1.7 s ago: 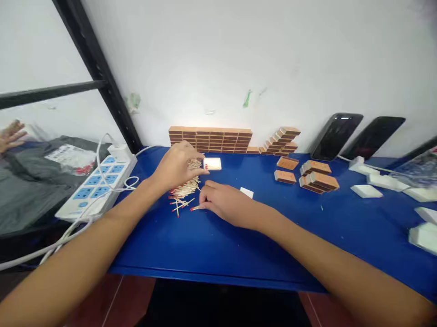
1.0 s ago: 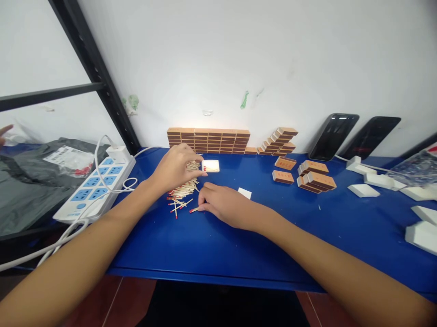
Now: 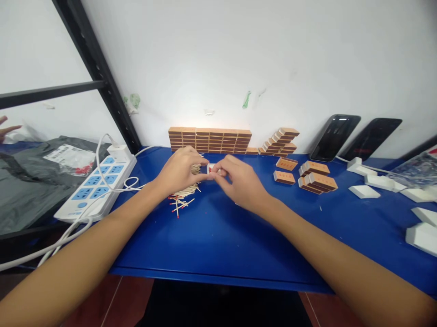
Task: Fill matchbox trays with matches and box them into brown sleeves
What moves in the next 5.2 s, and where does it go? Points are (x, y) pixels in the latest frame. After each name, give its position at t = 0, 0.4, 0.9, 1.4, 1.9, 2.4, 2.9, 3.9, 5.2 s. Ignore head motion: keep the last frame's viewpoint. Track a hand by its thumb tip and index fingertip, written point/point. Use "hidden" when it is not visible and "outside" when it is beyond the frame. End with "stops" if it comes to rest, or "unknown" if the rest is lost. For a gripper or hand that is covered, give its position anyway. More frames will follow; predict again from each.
small bunch of red-tipped matches: hidden hidden (180, 211) (190, 215) (192, 216) (210, 180) (220, 166) stops
left hand: (211, 176)/(209, 167) (211, 176)/(207, 166) (210, 177)/(207, 165) (210, 177)/(207, 166) (210, 178)/(207, 167) (209, 178)/(208, 169) (216, 184)/(214, 170) stops
right hand: (213, 175)/(214, 178) (194, 205)/(195, 207) (185, 210)/(185, 209) (195, 215)/(195, 210) (195, 214)/(198, 214) (213, 179)/(214, 180) (223, 166)/(225, 167) (225, 167)/(226, 168) (224, 169)/(226, 170)

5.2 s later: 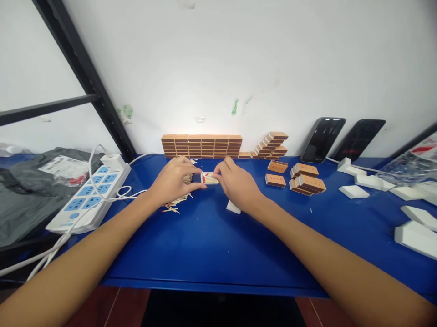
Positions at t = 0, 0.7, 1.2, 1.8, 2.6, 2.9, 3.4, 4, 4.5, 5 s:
white matchbox tray with matches: (210, 178) (210, 179) (209, 177) (209, 177) (209, 176) (209, 177) (210, 177) (210, 177) (210, 177) (203, 169)
left hand: (207, 188)/(204, 175) (207, 188)/(204, 175) (207, 187)/(202, 174) (207, 187)/(202, 174) (207, 186)/(202, 174) (208, 186)/(203, 174) (208, 186)/(203, 173) (208, 187)/(205, 172) (208, 188)/(205, 173) (200, 175)/(195, 166)
right hand: (215, 175)/(217, 175) (215, 174)/(218, 175) (216, 173)/(218, 173) (216, 171)/(218, 172) (216, 172)/(218, 172) (216, 172)/(218, 173) (215, 172)/(217, 173) (214, 173)/(216, 175) (214, 173)/(215, 175) (172, 211)/(177, 205)

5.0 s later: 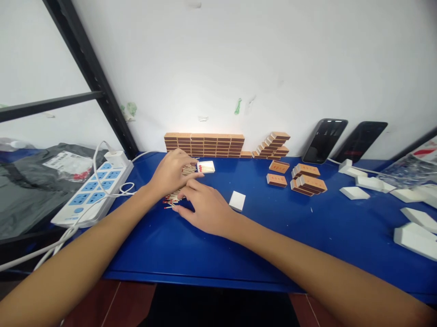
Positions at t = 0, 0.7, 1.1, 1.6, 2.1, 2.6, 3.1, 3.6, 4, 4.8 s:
white matchbox tray with matches: (206, 167) (206, 168) (207, 167) (207, 168) (210, 174) (213, 177) (211, 176) (204, 166) stops
small bunch of red-tipped matches: (171, 206) (176, 212) (174, 215) (175, 218) (212, 170) (212, 174) hidden hidden hidden hidden
left hand: (203, 173)/(198, 164) (205, 177)/(200, 164) (204, 176)/(200, 165) (205, 177)/(200, 166) (208, 182)/(204, 171) (211, 187)/(207, 175) (210, 185)/(206, 173) (201, 174)/(196, 163) stops
right hand: (176, 208)/(181, 202) (186, 207)/(191, 208) (181, 213)/(185, 214) (180, 215)/(184, 217) (218, 169)/(217, 171) (216, 174)/(217, 175) (216, 175)/(219, 176) (186, 202)/(186, 200) (186, 203)/(188, 201) (190, 203)/(186, 204)

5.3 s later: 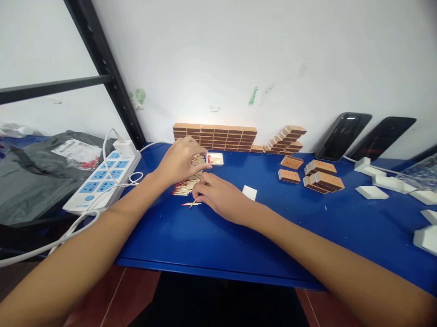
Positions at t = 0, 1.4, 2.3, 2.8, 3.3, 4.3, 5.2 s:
small bunch of red-tipped matches: (191, 203) (220, 161) hidden hidden hidden hidden hidden
small bunch of red-tipped matches: hidden hidden hidden hidden (178, 197) (177, 207) (223, 162)
left hand: (213, 167)/(208, 156) (216, 173)/(211, 162) (211, 165)/(208, 158) (212, 165)/(205, 155) (212, 165)/(206, 154) (212, 166)/(207, 155) (218, 175)/(213, 162)
right hand: (198, 196)/(196, 199) (228, 159)/(229, 161) (204, 181)/(206, 184) (186, 202)/(183, 198) (185, 199)/(183, 196) (184, 203)/(186, 205) (232, 162)/(231, 163)

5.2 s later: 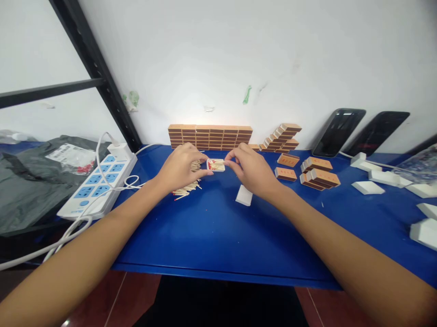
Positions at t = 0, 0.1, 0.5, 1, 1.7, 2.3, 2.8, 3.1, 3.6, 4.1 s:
white matchbox tray with matches: (216, 165) (216, 166) (217, 167) (218, 168) (220, 169) (220, 171) (212, 160) (210, 157) stops
left hand: (214, 176)/(209, 163) (215, 176)/(210, 164) (215, 176)/(211, 164) (216, 179)/(212, 166) (218, 180)/(214, 166) (218, 180)/(215, 168) (212, 167)/(207, 159) (209, 164)/(202, 155) stops
right hand: (227, 162)/(227, 164) (227, 162)/(227, 164) (226, 165)/(225, 166) (224, 170)/(220, 167) (221, 170)/(224, 169) (228, 165)/(230, 166) (208, 173)/(209, 175) (185, 201)/(183, 199) (186, 200)/(183, 197) (187, 198)/(189, 204)

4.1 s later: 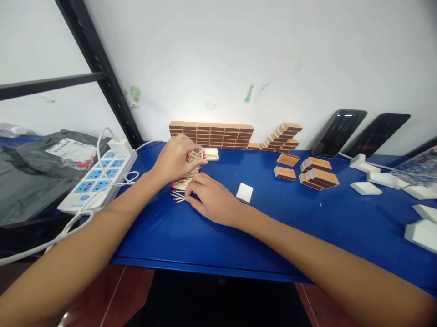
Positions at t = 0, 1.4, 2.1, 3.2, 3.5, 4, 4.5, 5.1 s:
white matchbox tray with matches: (210, 154) (210, 154) (210, 155) (215, 162) stops
small bunch of red-tipped matches: (180, 199) (180, 204) (180, 208) (216, 163) (217, 163) hidden hidden hidden
left hand: (209, 160)/(202, 152) (209, 161)/(201, 151) (209, 161)/(203, 152) (213, 171)/(208, 160) stops
right hand: (187, 195)/(188, 200) (188, 197)/(185, 201) (183, 205)/(186, 208) (222, 162)/(223, 163) stops

